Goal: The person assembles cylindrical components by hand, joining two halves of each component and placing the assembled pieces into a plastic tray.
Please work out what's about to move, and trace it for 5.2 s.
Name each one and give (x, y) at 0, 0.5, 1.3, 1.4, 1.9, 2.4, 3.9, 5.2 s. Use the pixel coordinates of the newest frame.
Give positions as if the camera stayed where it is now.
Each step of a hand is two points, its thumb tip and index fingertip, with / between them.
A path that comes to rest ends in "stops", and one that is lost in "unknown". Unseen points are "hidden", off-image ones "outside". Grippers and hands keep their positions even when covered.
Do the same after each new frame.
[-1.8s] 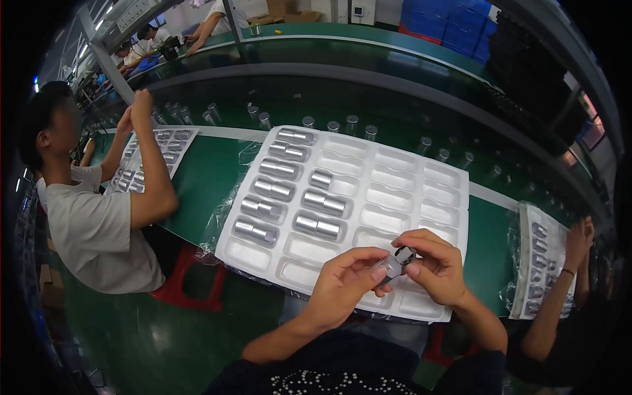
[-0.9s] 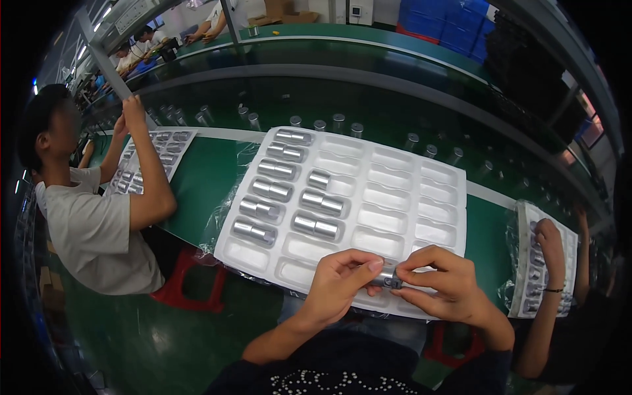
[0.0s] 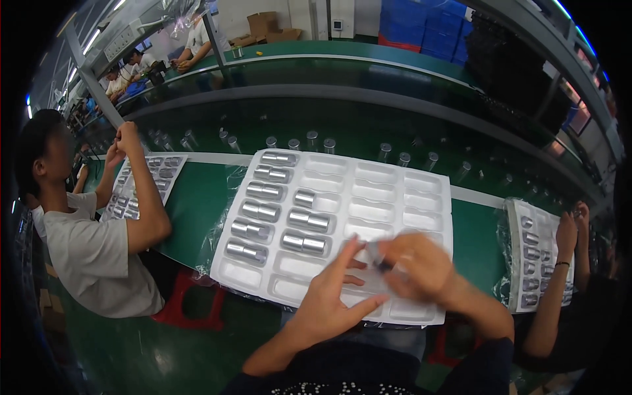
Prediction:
silver cylindrical sleeve: (314, 245) (314, 245) (318, 238) (317, 252) (363, 281) (360, 284) hidden hidden
small dark insert: hidden hidden (404, 121) (390, 137) (387, 274) (378, 286) hidden hidden
silver cylindrical sleeve: (319, 222) (319, 222) (319, 222) (319, 222) (319, 222) (319, 222) (319, 222) (361, 270)
left hand: (374, 289)/(365, 252) (311, 255)/(310, 235) (316, 254)/(315, 233) (316, 262)/(316, 236) (349, 295)/(347, 269) (358, 300)/(356, 271) (303, 244)/(305, 221) (344, 266)/(356, 254)
right hand: (395, 258)/(392, 239) (443, 160)/(443, 147) (405, 126)/(409, 117) (396, 144)/(397, 129) (386, 291)/(389, 263) (379, 305)/(381, 278) (455, 171)/(464, 162) (400, 290)/(402, 259)

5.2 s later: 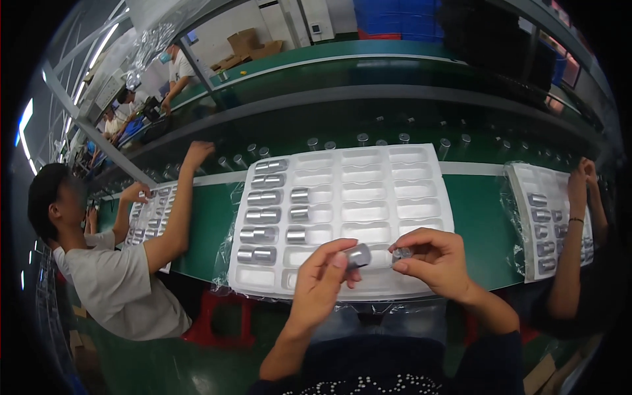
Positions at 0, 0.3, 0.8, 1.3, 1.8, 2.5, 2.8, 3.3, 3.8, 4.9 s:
silver cylindrical sleeve: (357, 257) (371, 272) (377, 281) (377, 267) (398, 220) hidden hidden hidden hidden hidden
small dark insert: (401, 255) (394, 269) (392, 281) (389, 275) (409, 225) hidden hidden hidden hidden hidden
silver cylindrical sleeve: (296, 235) (296, 235) (296, 235) (296, 235) (296, 235) (293, 235) (337, 257) (353, 261) (358, 269) (375, 279)
small dark insert: hidden hidden hidden hidden hidden hidden hidden (425, 204) (397, 274) (397, 274)
left hand: (339, 255)/(351, 243) (352, 265)/(365, 259) (367, 271)/(379, 271) (399, 284)/(389, 251) (369, 270)/(361, 239) (302, 244)/(297, 226) (332, 262)/(334, 241) (344, 259)/(362, 243) (350, 275)/(350, 263) (370, 295)/(360, 271)
right hand: (397, 270)/(393, 240) (396, 284)/(392, 256) (401, 293)/(392, 271) (394, 286)/(391, 261) (415, 233)/(418, 215) (448, 121)/(455, 117) (441, 115)/(447, 112) (438, 193)/(417, 190) (394, 286)/(388, 263) (401, 269)/(394, 273)

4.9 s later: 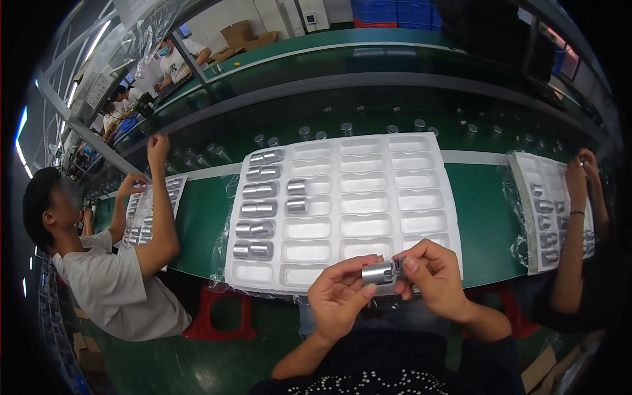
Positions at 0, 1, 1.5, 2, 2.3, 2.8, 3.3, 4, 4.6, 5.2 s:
silver cylindrical sleeve: (377, 274) (379, 271) (393, 248) hidden hidden hidden hidden hidden hidden hidden
small dark insert: (400, 268) (390, 283) (399, 258) hidden hidden hidden hidden hidden hidden hidden
silver cylindrical sleeve: (296, 205) (296, 205) (296, 205) (300, 208) (302, 210) (336, 250) (373, 276) (374, 283) (377, 291) (345, 282)
small dark insert: hidden hidden hidden hidden hidden (451, 118) (404, 271) (402, 272) (389, 292) hidden
left hand: (372, 290)/(362, 265) (395, 289)/(381, 248) (391, 284)/(373, 236) (303, 219)/(300, 201) (304, 222)/(300, 201) (339, 261)/(336, 232) (372, 283)/(374, 251) (356, 280)/(373, 266) (368, 278)/(388, 276) (360, 285)/(367, 279)
right hand: (404, 262)/(396, 266) (396, 284)/(390, 263) (402, 259)/(402, 235) (462, 139)/(467, 127) (437, 122)/(441, 113) (460, 112)/(446, 106) (408, 277)/(390, 247) (405, 285)/(407, 261) (397, 302)/(396, 287) (450, 325)/(456, 320)

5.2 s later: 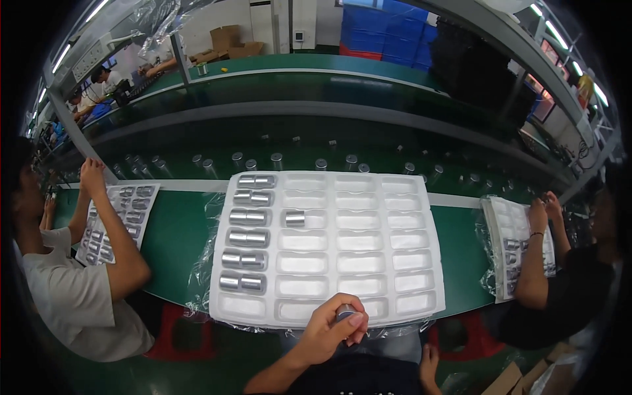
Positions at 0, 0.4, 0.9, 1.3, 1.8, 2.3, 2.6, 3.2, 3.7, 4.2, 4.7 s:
silver cylindrical sleeve: (346, 316) (343, 310) (368, 317) (392, 297) hidden hidden hidden hidden hidden hidden hidden
silver cylindrical sleeve: (295, 218) (295, 218) (295, 218) (295, 218) (288, 216) (303, 236) (340, 274) (373, 307) (381, 322) (379, 334) (382, 321)
small dark insert: hidden hidden hidden hidden hidden hidden (417, 176) (408, 313) (398, 326) (394, 333) (385, 333)
left hand: (358, 318)/(362, 311) (352, 310)/(365, 308) (380, 334)/(385, 307) (378, 312)/(373, 283) (290, 231)/(289, 211) (307, 245)/(299, 226) (321, 268)/(336, 247) (363, 314)/(362, 289) (372, 334)/(372, 308) (369, 344)/(371, 323) (395, 340)/(387, 302)
right hand: (421, 348)/(425, 343) (407, 363)/(411, 358) (420, 376)/(416, 366) (391, 299)/(389, 277) (424, 171)/(429, 161) (405, 133)/(403, 130) (429, 166)/(418, 167) (405, 321)/(412, 298) (384, 337)/(397, 314) (387, 344)/(392, 320) (384, 333)/(394, 325)

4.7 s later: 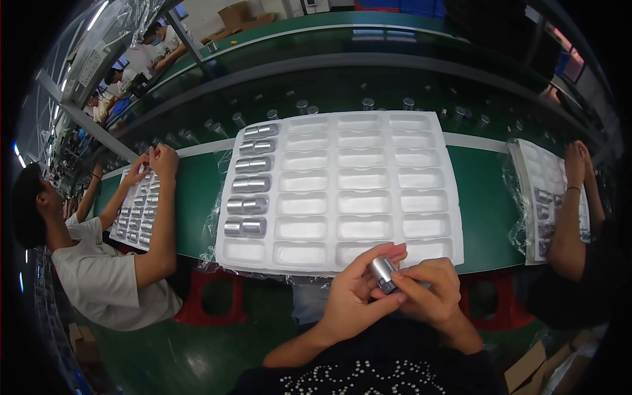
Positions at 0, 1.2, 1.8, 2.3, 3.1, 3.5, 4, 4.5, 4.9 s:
silver cylindrical sleeve: (253, 227) (253, 227) (253, 227) (256, 221) (381, 244) (382, 246) (379, 250) (373, 244) (378, 211)
small dark insert: hidden hidden hidden hidden (407, 242) (406, 249) (400, 249) (382, 260) (387, 229)
left hand: (399, 295)/(393, 248) (267, 223)/(264, 206) (253, 244)/(249, 224) (258, 231)/(257, 213) (381, 258)/(380, 230) (378, 258)/(374, 232) (374, 260)/(375, 238) (390, 265)/(379, 221) (367, 266)/(358, 224)
right hand: (390, 286)/(397, 276) (406, 104)/(410, 98) (409, 85)/(410, 81) (426, 61)/(420, 63) (410, 243)/(401, 207) (399, 264)/(402, 238) (399, 270)/(400, 242) (389, 262)/(392, 248) (396, 233)/(391, 217)

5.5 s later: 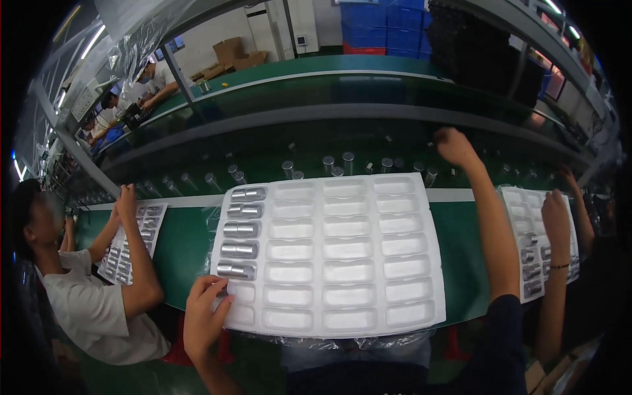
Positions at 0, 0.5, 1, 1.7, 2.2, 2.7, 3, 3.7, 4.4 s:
silver cylindrical sleeve: (222, 289) (267, 310) (337, 311) (353, 334) (354, 333) (355, 329) (354, 331) (345, 330) hidden
small dark insert: hidden hidden (390, 281) (383, 319) (368, 334) (371, 327) (371, 327) (354, 336) hidden
left hand: (230, 301)/(226, 283) (261, 319)/(268, 299) (334, 317)/(338, 285) (337, 325)/(359, 319) (342, 315)/(365, 320) (345, 310)/(373, 311) (345, 313)/(372, 312) (371, 340)/(364, 317) (229, 286)/(223, 269)
right hand: (438, 144)/(436, 135) (429, 127)/(425, 123) (399, 268)/(371, 264) (384, 335)/(379, 307) (375, 344)/(370, 325) (374, 340)/(368, 317) (372, 341)/(368, 320) (361, 340)/(361, 326) (431, 173)/(431, 158)

